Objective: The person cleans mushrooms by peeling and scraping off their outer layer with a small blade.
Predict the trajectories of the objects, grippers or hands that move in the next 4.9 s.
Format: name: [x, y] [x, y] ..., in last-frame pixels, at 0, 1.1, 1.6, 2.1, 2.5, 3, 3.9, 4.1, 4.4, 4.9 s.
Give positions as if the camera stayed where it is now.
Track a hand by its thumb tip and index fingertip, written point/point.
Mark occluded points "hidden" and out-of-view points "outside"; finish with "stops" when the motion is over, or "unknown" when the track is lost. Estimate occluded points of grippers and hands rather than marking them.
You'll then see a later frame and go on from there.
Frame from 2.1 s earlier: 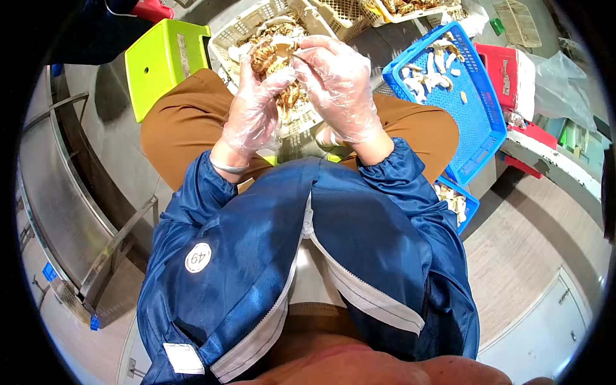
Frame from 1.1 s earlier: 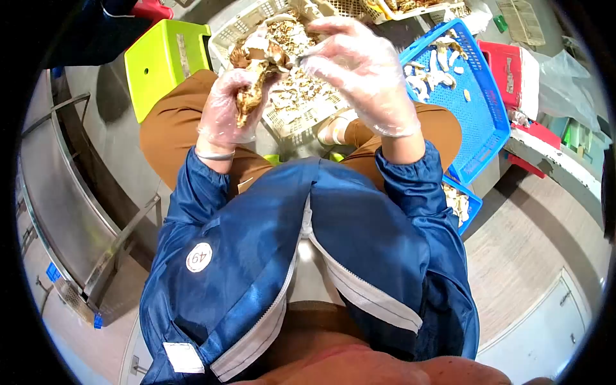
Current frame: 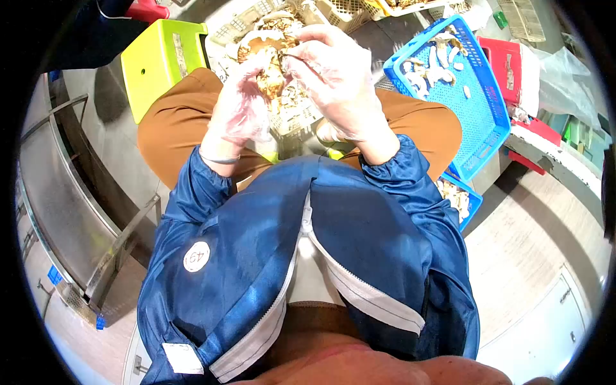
large brown and white mushroom: [269, 62] [270, 70] [258, 73] [262, 75] [264, 79] [264, 61] [267, 78] [268, 78] [264, 74] [263, 76]
small metal blade: [283, 56] [290, 56] [334, 34] [290, 67] [318, 39] [284, 55] [312, 38] [328, 32] [289, 63] [293, 61]
left hand: [253, 62]/[272, 49] [269, 69]/[273, 51] [252, 74]/[275, 53] [263, 72]/[266, 42] [260, 85]/[287, 51] [255, 57]/[271, 49] [260, 65]/[278, 63] [261, 67]/[279, 61] [261, 66]/[277, 58] [264, 74]/[277, 59]
right hand: [291, 63]/[295, 58] [299, 65]/[297, 58] [331, 45]/[331, 38] [301, 72]/[297, 63] [321, 51]/[320, 48] [297, 63]/[299, 60] [317, 49]/[316, 45] [331, 43]/[334, 36] [300, 71]/[302, 64] [304, 66]/[300, 62]

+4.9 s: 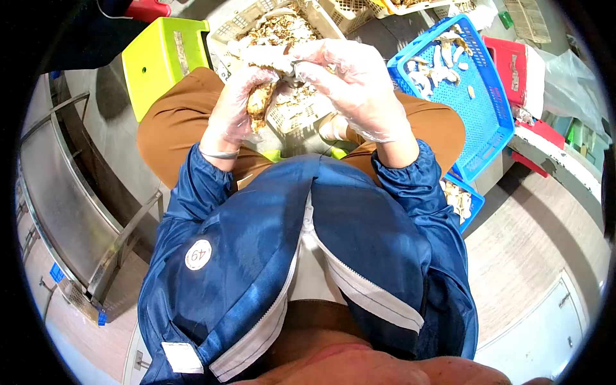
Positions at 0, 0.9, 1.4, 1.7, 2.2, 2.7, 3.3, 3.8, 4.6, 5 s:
large brown and white mushroom: [264, 77] [279, 69] [271, 77] [264, 83] [268, 86] [266, 87] [273, 81] [276, 86] [281, 82] [282, 83]
small metal blade: [293, 64] [294, 59] [299, 61] [336, 40] [298, 82] [302, 74] [308, 82] [312, 78] [331, 50] [310, 73]
left hand: [264, 75]/[278, 59] [272, 63]/[279, 45] [270, 66]/[276, 51] [256, 70]/[276, 55] [278, 67]/[285, 58] [271, 72]/[283, 71] [271, 74]/[282, 52] [276, 88]/[292, 54] [278, 92]/[288, 47] [287, 101]/[290, 54]
right hand: [304, 69]/[300, 65] [301, 68]/[301, 59] [307, 67]/[308, 62] [338, 52]/[342, 48] [308, 87]/[311, 81] [310, 80]/[313, 77] [322, 88]/[325, 80] [323, 81]/[321, 79] [331, 60]/[329, 58] [320, 85]/[317, 82]

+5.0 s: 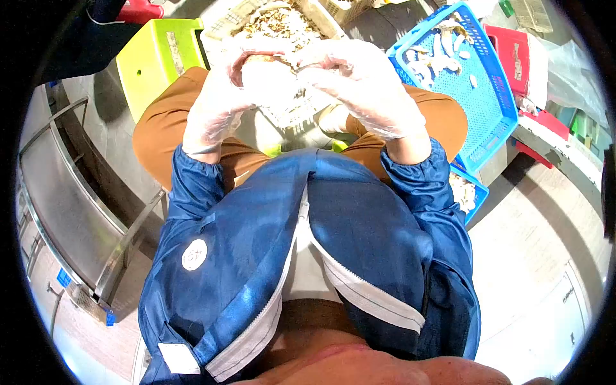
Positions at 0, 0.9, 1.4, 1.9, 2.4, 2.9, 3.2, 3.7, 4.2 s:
large brown and white mushroom: [269, 80] [261, 61] [269, 75] [266, 67] [281, 80] [275, 79] [264, 82] [244, 100] [248, 96]
small metal blade: [295, 68] [297, 50] [308, 61] [301, 67] [305, 69] [302, 69] [314, 63] [294, 102] [329, 49]
left hand: [273, 99]/[277, 49] [251, 57]/[261, 30] [277, 85]/[255, 41] [241, 67]/[268, 48] [270, 77]/[276, 47] [264, 76]/[271, 50] [253, 79]/[265, 55] [225, 89]/[252, 46] [229, 76]/[261, 50]
right hand: [306, 80]/[304, 77] [308, 60]/[308, 52] [318, 74]/[315, 63] [311, 84]/[313, 72] [314, 80]/[317, 71] [311, 81]/[311, 72] [322, 63]/[317, 60] [311, 109]/[316, 99] [325, 65]/[324, 57]

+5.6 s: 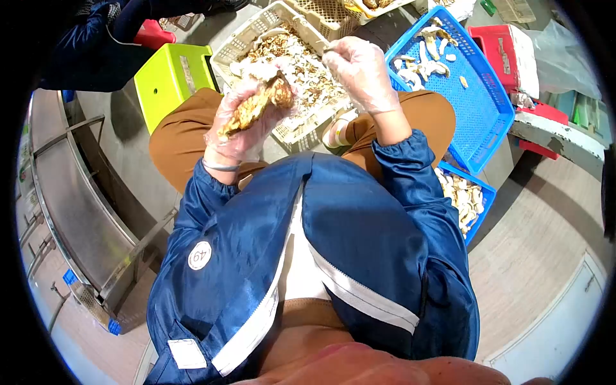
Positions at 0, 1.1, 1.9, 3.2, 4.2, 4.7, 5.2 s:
large brown and white mushroom: [257, 96] [261, 91] [254, 95] [263, 100] [276, 92] [265, 67] [278, 70]
small metal blade: [326, 49] [285, 80] [285, 88] [290, 80] [298, 76] [313, 53] [297, 61]
left hand: [249, 82]/[278, 69] [262, 84]/[265, 57] [238, 85]/[269, 73] [253, 86]/[285, 77] [259, 78]/[297, 77] [241, 62]/[266, 52] [267, 69]/[276, 56]
right hand: [321, 56]/[324, 53] [294, 87]/[294, 83] [295, 96]/[296, 92] [302, 82]/[299, 74] [305, 80]/[304, 72] [319, 65]/[318, 58] [302, 70]/[305, 64]

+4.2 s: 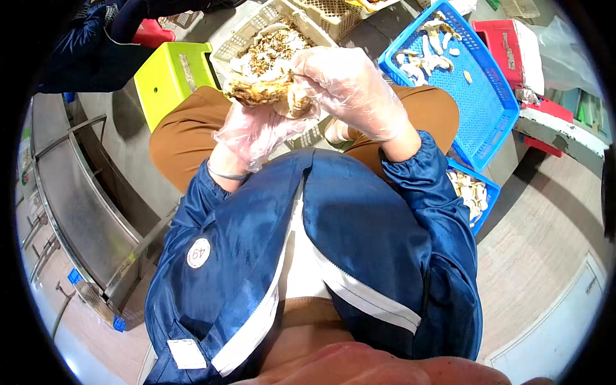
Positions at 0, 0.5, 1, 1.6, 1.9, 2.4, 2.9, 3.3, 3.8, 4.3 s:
large brown and white mushroom: [272, 90] [260, 66] [274, 69] [250, 92] [253, 78] [263, 81] [248, 96] [243, 94] [248, 96] [248, 107]
small metal blade: [294, 75] [309, 51] [292, 59] [313, 46] [295, 58] [288, 70] [328, 31] [277, 92] [295, 65] [284, 101]
left hand: [255, 77]/[294, 74] [236, 62]/[261, 50] [262, 68]/[272, 54] [237, 80]/[273, 59] [234, 71]/[266, 54] [252, 68]/[274, 60] [230, 85]/[271, 66] [222, 81]/[261, 55] [226, 88]/[264, 62] [254, 97]/[268, 63]
right hand: [301, 79]/[300, 70] [314, 63]/[314, 55] [298, 68]/[300, 62] [317, 57]/[312, 52] [305, 68]/[306, 61] [296, 77]/[299, 71] [326, 45]/[329, 42] [293, 98]/[297, 89] [308, 72]/[307, 70] [296, 100]/[296, 96]

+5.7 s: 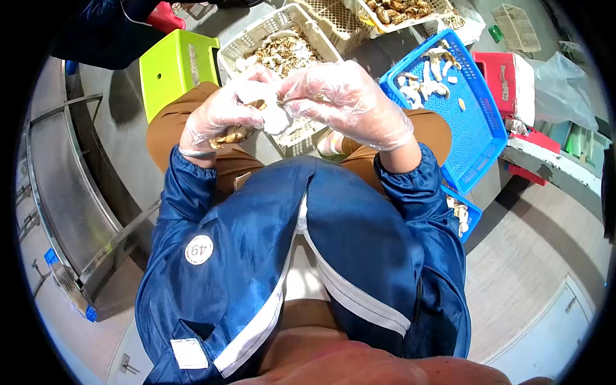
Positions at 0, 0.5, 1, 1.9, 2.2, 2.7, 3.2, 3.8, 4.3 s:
large brown and white mushroom: [254, 114] [251, 86] [267, 88] [269, 104] [264, 68] [283, 62] [291, 51] [270, 62] [277, 64]
small metal blade: [282, 103] [321, 55] [301, 74] [279, 90] [282, 85] [287, 75] [293, 69] [333, 48] [286, 77]
left hand: [264, 121]/[276, 85] [235, 73]/[272, 55] [251, 73]/[280, 65] [261, 70]/[280, 58] [238, 55]/[264, 51] [246, 62]/[274, 48] [266, 77]/[268, 51] [235, 72]/[254, 54] [285, 107]/[260, 76]
right hand: [294, 110]/[293, 103] [321, 68]/[320, 65] [312, 80]/[312, 77] [289, 95]/[286, 94] [315, 51]/[319, 47] [298, 83]/[298, 73] [301, 75]/[304, 68] [346, 53]/[345, 48] [296, 86]/[297, 75]

